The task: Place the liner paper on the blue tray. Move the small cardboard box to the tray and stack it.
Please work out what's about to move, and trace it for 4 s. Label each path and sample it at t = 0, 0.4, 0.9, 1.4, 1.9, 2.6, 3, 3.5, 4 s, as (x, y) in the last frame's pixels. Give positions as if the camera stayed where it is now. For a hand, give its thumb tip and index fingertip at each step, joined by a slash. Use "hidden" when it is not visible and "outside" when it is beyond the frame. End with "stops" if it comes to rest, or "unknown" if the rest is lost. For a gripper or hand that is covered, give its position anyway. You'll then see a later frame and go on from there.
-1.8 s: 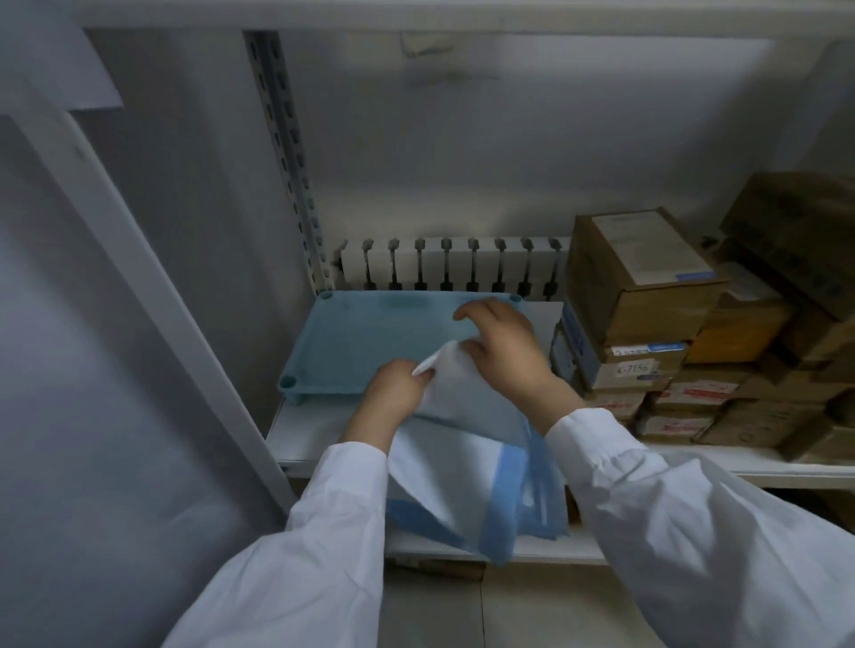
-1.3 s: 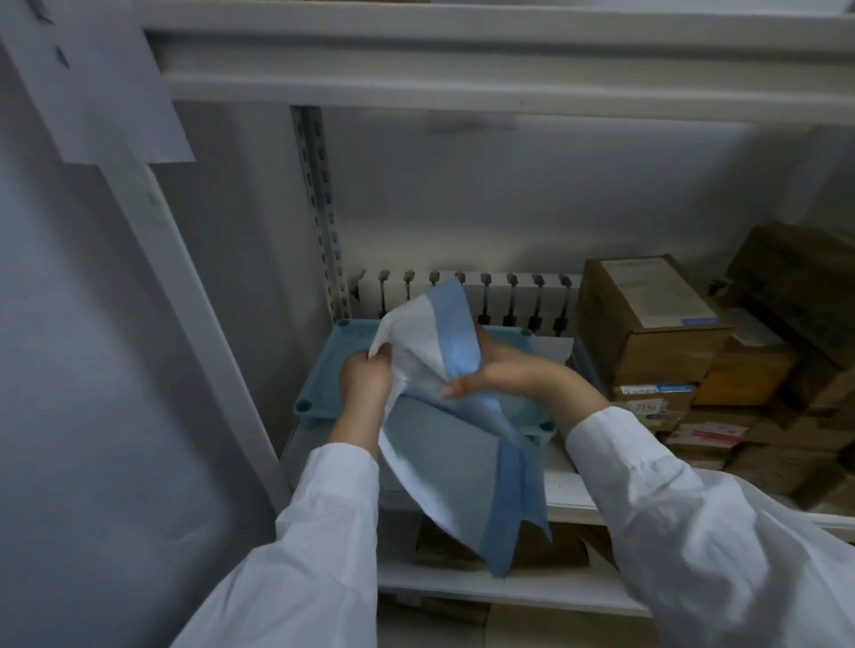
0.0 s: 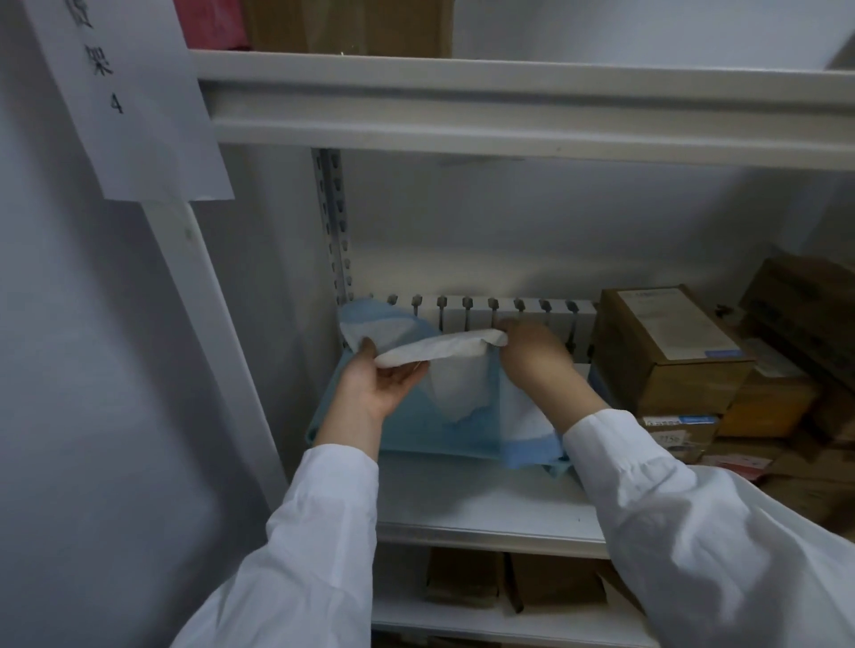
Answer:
white liner paper with blue border: (448, 381) (430, 293) (441, 391) (434, 390) (440, 394) (443, 419) (442, 422) (440, 431) (440, 431)
cardboard box with large pale label: (668, 351) (668, 351) (668, 351) (668, 351) (668, 351) (668, 351) (668, 351) (668, 351) (656, 339)
left hand: (375, 335)/(400, 339) (392, 327)/(390, 314) (407, 430)/(406, 420) (385, 425)/(366, 433) (443, 450)/(433, 439) (438, 471)/(434, 467) (449, 469)/(447, 468) (482, 401)/(479, 395) (594, 344)/(584, 342)
right hand: (511, 336)/(499, 339) (513, 339)/(491, 299) (505, 424)/(490, 379) (505, 437)/(489, 411) (485, 455)/(476, 436) (480, 490)/(488, 480) (510, 475)/(498, 462) (518, 411)/(500, 379) (655, 328)/(701, 279)

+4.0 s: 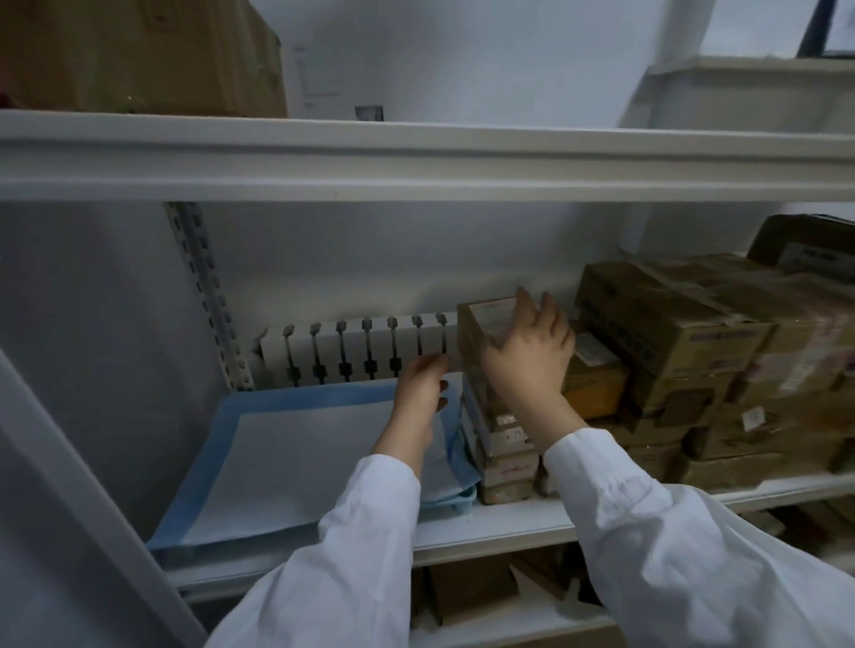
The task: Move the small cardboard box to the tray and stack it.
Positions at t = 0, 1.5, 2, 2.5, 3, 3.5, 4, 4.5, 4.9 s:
cardboard box with large pale label: (501, 345) (409, 372) (355, 346) (299, 374) (259, 410) (260, 423) (263, 448) stops
cardboard box with blue-white tape and numbered sticker: (498, 428) (506, 393) (458, 342) (379, 340) (314, 348) (304, 362) (269, 376) (251, 390) (249, 376)
left hand: (444, 357)/(441, 356) (385, 386)/(406, 385) (342, 357)/(351, 356) (282, 379)/(289, 389) (240, 397)/(253, 421) (224, 416)/(240, 438) (208, 370)/(237, 372) (217, 378)/(223, 384) (257, 347)/(226, 330)
right hand: (489, 336)/(521, 290) (473, 412)/(513, 352) (458, 324)/(467, 336) (410, 320)/(385, 328) (337, 335)/(319, 341) (316, 346)/(306, 355) (219, 361)/(277, 351) (251, 386)/(256, 360) (301, 366)/(312, 344)

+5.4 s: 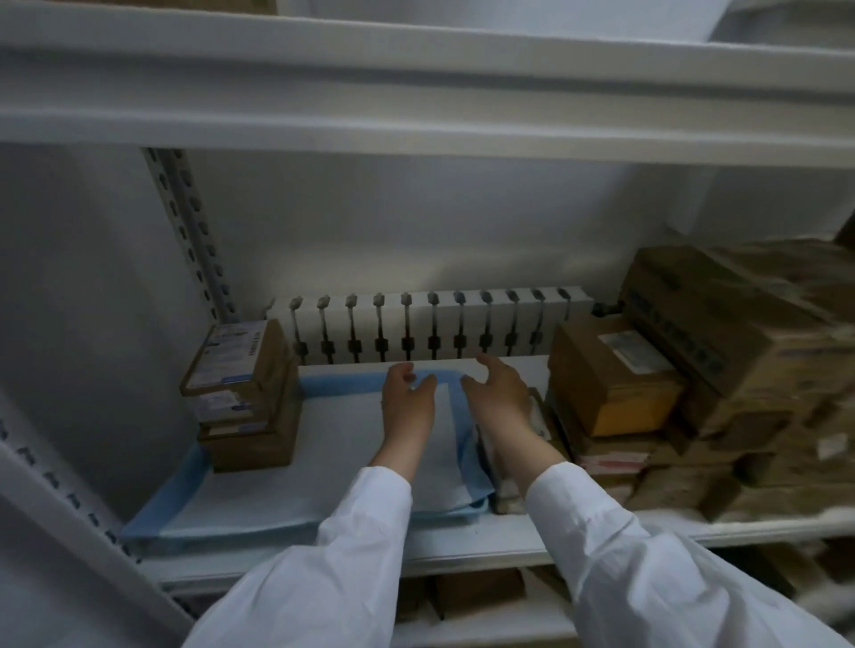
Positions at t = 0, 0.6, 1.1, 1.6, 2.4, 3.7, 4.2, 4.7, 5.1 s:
cardboard box with barcode label and red-print tape: (521, 448) (516, 436) (478, 398) (450, 410) (425, 386) (203, 308) (215, 339) (223, 349) (223, 349)
small worn cardboard box: (510, 502) (510, 502) (510, 502) (514, 456) (491, 386) (298, 282) (231, 258) (216, 289) (196, 290)
left hand: (426, 374)/(409, 361) (508, 421)/(509, 428) (467, 387)/(459, 382) (443, 399)/(439, 396) (407, 380)/(413, 380) (171, 288)/(202, 305) (165, 298)/(203, 312) (131, 286)/(209, 288) (114, 284)/(182, 295)
right hand: (464, 370)/(479, 351) (503, 400)/(523, 387) (513, 369)/(515, 357) (497, 455)/(513, 444) (474, 419)/(506, 372) (300, 295)/(310, 296) (222, 263)/(254, 266) (206, 260)/(235, 281) (206, 283)/(233, 285)

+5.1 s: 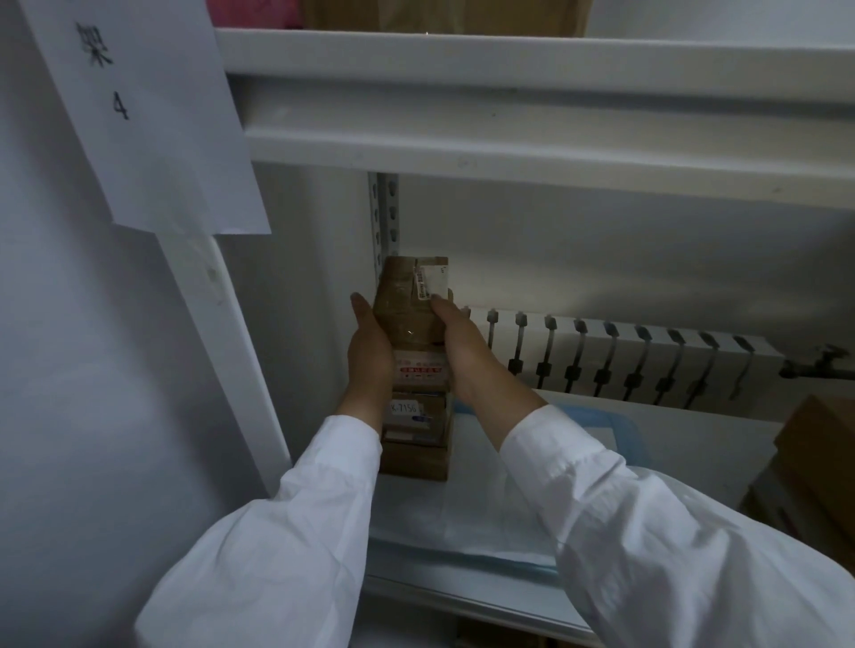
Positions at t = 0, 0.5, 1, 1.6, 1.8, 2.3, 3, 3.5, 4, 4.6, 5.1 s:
cardboard box with orange end: (819, 461) (819, 461) (819, 461) (809, 451) (805, 448) (755, 437) (661, 434) (635, 428) (570, 421) (501, 436) (481, 437)
cardboard box with red-print tape: outside outside outside outside outside outside outside outside (731, 437) (614, 415) (548, 393)
left hand: (358, 289)/(406, 306) (403, 300)/(368, 279) (575, 373)/(599, 372) (773, 492)/(758, 487) (829, 495)/(799, 498) outside/(838, 474) (727, 475)/(708, 471) (688, 478)/(680, 462) (588, 466)/(587, 449) (502, 445)/(502, 438) (470, 444)/(453, 450)
right hand: (426, 296)/(435, 297) (478, 292)/(469, 305) (627, 360)/(613, 368) outside outside outside (810, 550)/outside (809, 497)/outside (761, 446)/(728, 428) (638, 413)/(615, 412) (547, 393)/(566, 386)

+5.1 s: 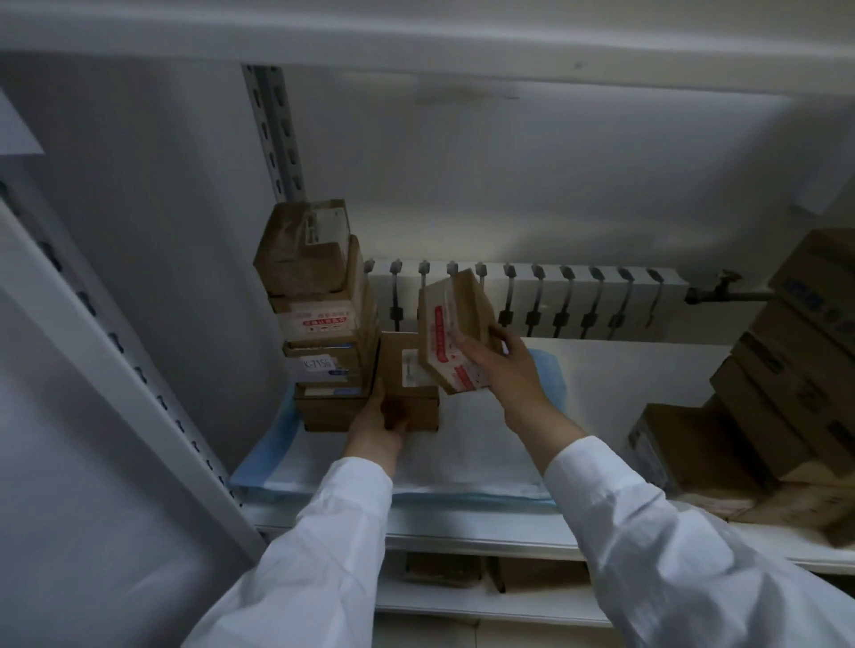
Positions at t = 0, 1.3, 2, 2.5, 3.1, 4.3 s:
cardboard box with orange end: (407, 385) (411, 408) stops
cardboard box with red-print tape: (457, 333) (411, 345) (407, 346) (415, 363) stops
cardboard box with red-print tape: (695, 458) (695, 458) (695, 458) (695, 458) (697, 453) (614, 358)
left hand: (389, 391)/(377, 399) (399, 376)/(381, 358) (389, 373)/(364, 368) (463, 396)/(460, 390) (657, 453)/(650, 460) (604, 394)/(609, 380)
right hand: (455, 332)/(478, 325) (441, 365)/(442, 341) (419, 377)/(414, 351) (518, 391)/(523, 349) (663, 463)/(700, 432) (646, 387)/(637, 367)

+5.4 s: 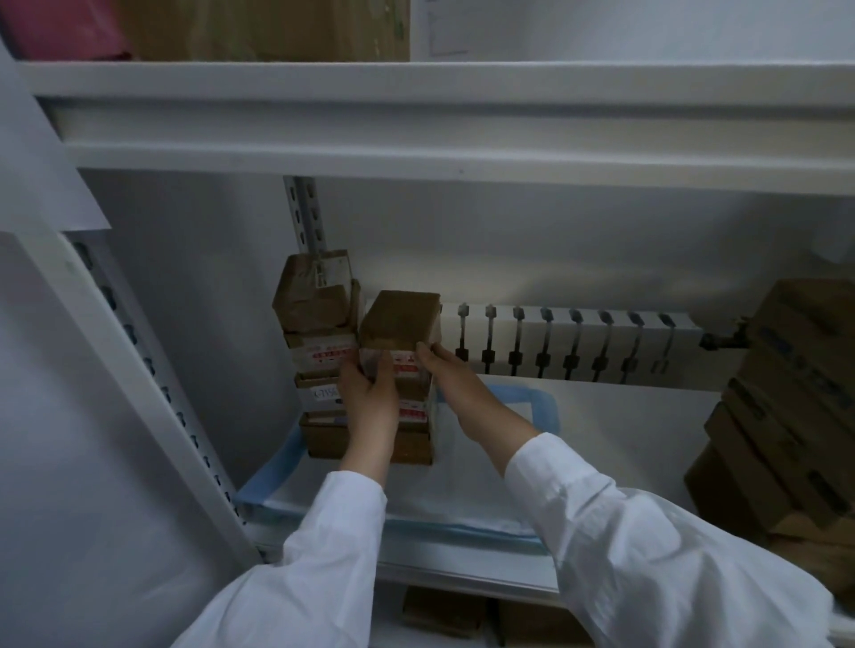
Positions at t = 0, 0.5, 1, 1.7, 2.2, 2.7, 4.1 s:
taped cardboard box with blue lettering: (808, 347) (808, 347) (808, 347) (786, 355) (736, 341) (646, 355) (568, 361)
flat cardboard box with dark patch: (791, 428) (791, 428) (791, 428) (791, 428) (791, 428) (834, 414) (754, 326)
left hand: (381, 347)/(373, 339) (438, 343)/(397, 318) (646, 366)/(657, 358) outside (793, 360)/(816, 366) (673, 396)/(699, 394) (606, 435)/(561, 394)
right hand: (416, 345)/(407, 347) (478, 337)/(474, 326) (737, 333)/(727, 289) outside outside (836, 421)/outside (848, 337)/(826, 334)

